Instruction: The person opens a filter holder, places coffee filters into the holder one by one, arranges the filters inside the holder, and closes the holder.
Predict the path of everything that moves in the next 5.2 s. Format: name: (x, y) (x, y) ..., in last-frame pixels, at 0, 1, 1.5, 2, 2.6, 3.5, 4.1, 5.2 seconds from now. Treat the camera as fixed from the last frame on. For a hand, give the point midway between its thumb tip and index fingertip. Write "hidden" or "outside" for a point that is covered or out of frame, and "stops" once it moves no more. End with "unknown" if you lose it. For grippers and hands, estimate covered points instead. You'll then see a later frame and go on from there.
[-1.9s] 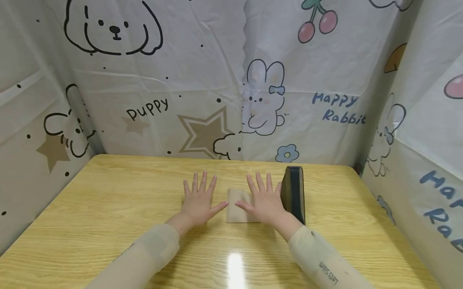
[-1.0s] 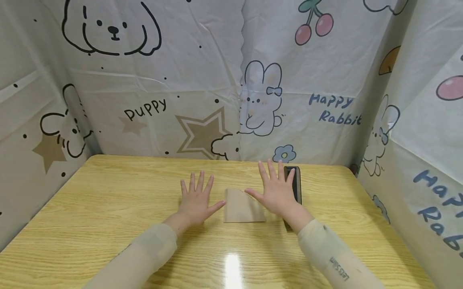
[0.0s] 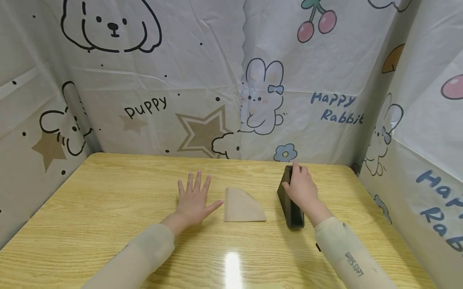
black filter holder with clear lid: (291, 201) (292, 212) (287, 219) (270, 222) (248, 216) (240, 204) (236, 199) (237, 201)
right hand: (283, 171) (280, 189) (275, 205) (258, 214) (238, 211) (230, 199) (226, 196) (228, 194)

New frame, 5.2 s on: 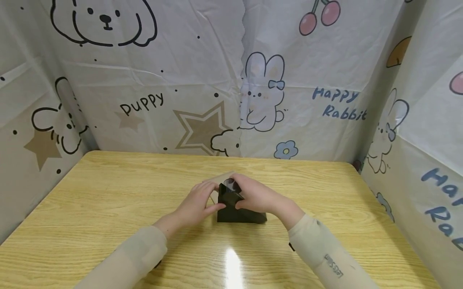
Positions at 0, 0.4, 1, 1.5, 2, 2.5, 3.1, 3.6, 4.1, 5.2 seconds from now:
black filter holder with clear lid: (237, 208) (236, 208) (230, 208) (227, 208) (223, 206) (223, 206) (216, 206) (215, 206) (215, 206) (211, 206)
left hand: (220, 197) (218, 199) (211, 199) (207, 199) (200, 197) (206, 192) (197, 193) (195, 192) (194, 191) (189, 189)
right hand: (227, 193) (232, 191) (236, 188) (240, 190) (241, 186) (240, 188) (239, 188) (240, 189) (243, 190) (250, 195)

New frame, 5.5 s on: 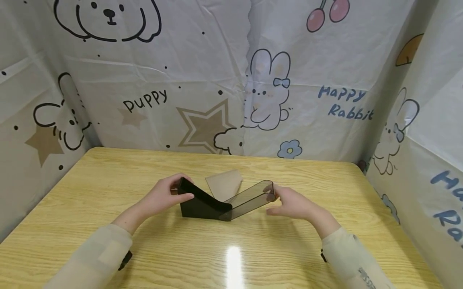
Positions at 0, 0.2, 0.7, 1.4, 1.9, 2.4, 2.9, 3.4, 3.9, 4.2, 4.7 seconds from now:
stack of brown coffee filters: (225, 185) (225, 185) (225, 184) (240, 186) (251, 188) (260, 192) (265, 199) (270, 204) (275, 205) stops
right hand: (258, 199) (256, 197) (232, 195) (246, 199) (250, 200) (253, 200) (264, 203) (267, 199) (275, 194) stops

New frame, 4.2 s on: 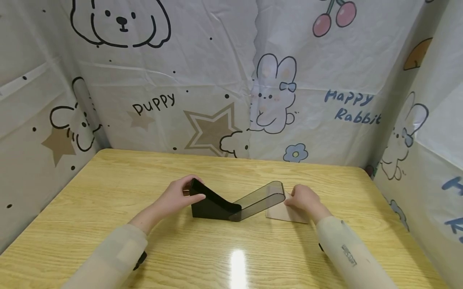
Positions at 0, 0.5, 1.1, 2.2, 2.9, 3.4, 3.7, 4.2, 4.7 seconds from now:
brown paper coffee filter: hidden (284, 206) (287, 205) (290, 195) (295, 184) (300, 180) (297, 170) (290, 160) (274, 154)
right hand: (283, 200) (283, 199) (284, 196) (290, 185) (297, 177) (302, 171) (302, 163) (297, 154) (282, 150)

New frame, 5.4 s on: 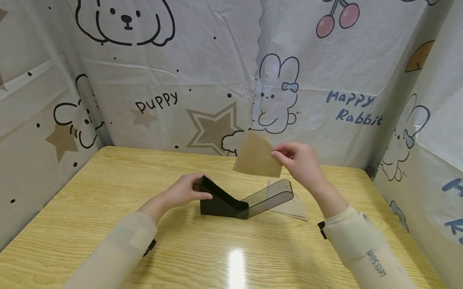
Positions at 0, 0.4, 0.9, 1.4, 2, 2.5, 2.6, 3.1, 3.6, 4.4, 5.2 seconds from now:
brown paper coffee filter: (258, 156) (247, 161) (238, 167) (231, 175) (228, 184) (227, 188) (227, 188) (225, 191) stops
right hand: (266, 153) (255, 158) (245, 164) (237, 171) (231, 180) (230, 183) (229, 184) (228, 187) (227, 190) (245, 168) (286, 192)

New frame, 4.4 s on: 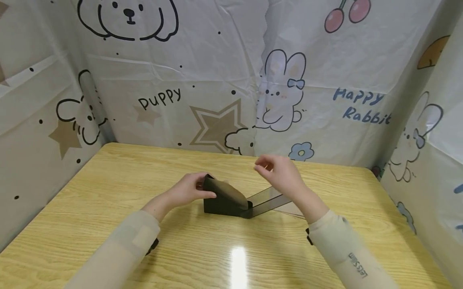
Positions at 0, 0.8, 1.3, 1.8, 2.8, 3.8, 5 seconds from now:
brown paper coffee filter: hidden (290, 200) (290, 200) (291, 195) (295, 167) (290, 156) (268, 159)
right hand: (249, 167) (290, 191) (293, 194) (294, 189) (299, 168) (296, 157) (276, 161)

